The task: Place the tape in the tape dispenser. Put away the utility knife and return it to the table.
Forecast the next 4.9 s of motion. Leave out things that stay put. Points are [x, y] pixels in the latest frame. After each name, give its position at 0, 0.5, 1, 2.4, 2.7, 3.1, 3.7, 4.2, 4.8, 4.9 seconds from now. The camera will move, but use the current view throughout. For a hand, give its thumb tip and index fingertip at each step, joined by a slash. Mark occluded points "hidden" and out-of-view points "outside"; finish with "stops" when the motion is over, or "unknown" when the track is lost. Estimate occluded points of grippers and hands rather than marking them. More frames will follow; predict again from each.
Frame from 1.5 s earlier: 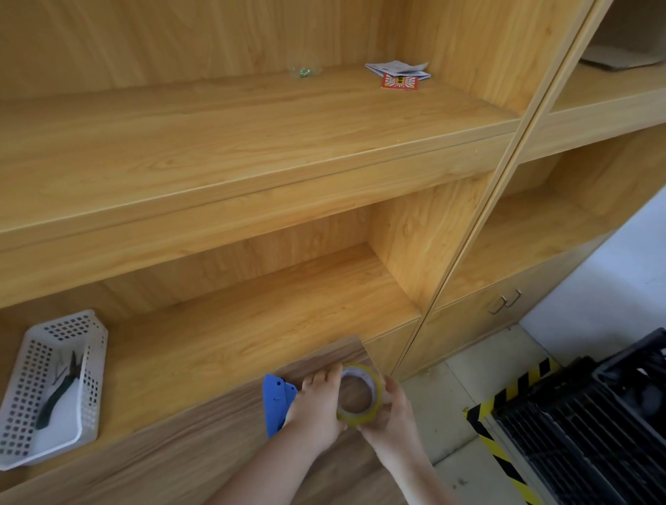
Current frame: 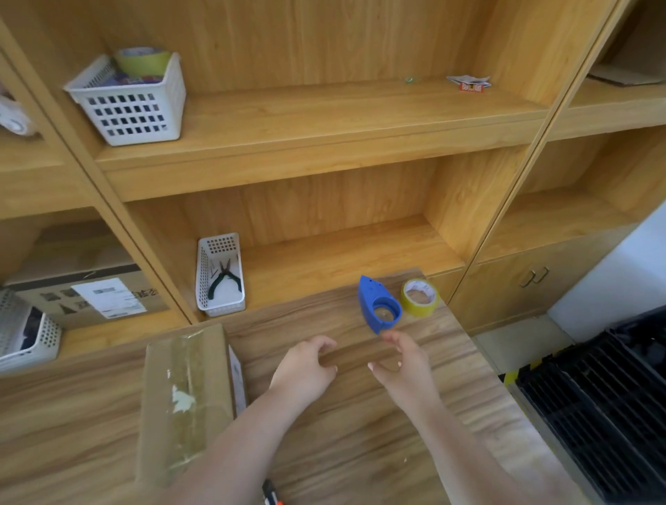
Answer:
orange and black utility knife: [272, 495] [272, 495] [272, 495] outside outside [287, 503] [297, 483] [303, 469] [308, 467] [308, 468]
left hand: [334, 363]/[335, 338] [312, 395]/[310, 370] [282, 438]/[284, 413] outside outside/[266, 504] [279, 485]/[291, 482] [289, 449]/[299, 443] [293, 438]/[303, 428] [296, 434]/[307, 424] [296, 434]/[307, 423]
right hand: [369, 365]/[378, 337] [347, 406]/[359, 373] [328, 455]/[339, 416] outside outside outside/[288, 496] [298, 466]/[291, 480] [303, 453]/[292, 461] stops

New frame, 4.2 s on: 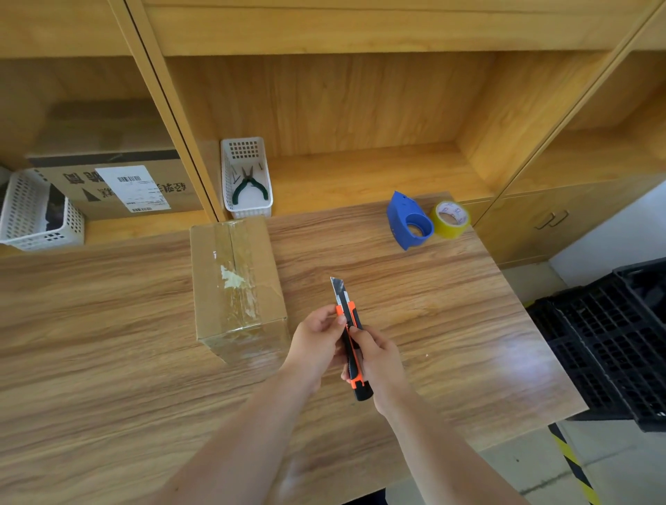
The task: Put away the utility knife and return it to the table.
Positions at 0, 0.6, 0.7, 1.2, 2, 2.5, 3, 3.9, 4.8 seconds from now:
orange and black utility knife: [352, 342] [358, 340] [358, 341] [356, 344] [352, 328] [355, 284] [369, 258] [387, 226] [381, 233]
left hand: [342, 318]/[350, 310] [347, 313]/[356, 306] [347, 313]/[355, 306] [342, 314]/[351, 308] [338, 298]/[348, 298] [340, 257]/[349, 260] [353, 235]/[360, 238] [374, 207]/[376, 205] [373, 223]/[366, 218]
right hand: [350, 330]/[339, 337] [357, 329]/[343, 334] [356, 331]/[343, 335] [354, 337]/[339, 337] [353, 335]/[335, 324] [359, 296]/[338, 281] [374, 276]/[352, 252] [391, 247]/[390, 233] [386, 259]/[387, 242]

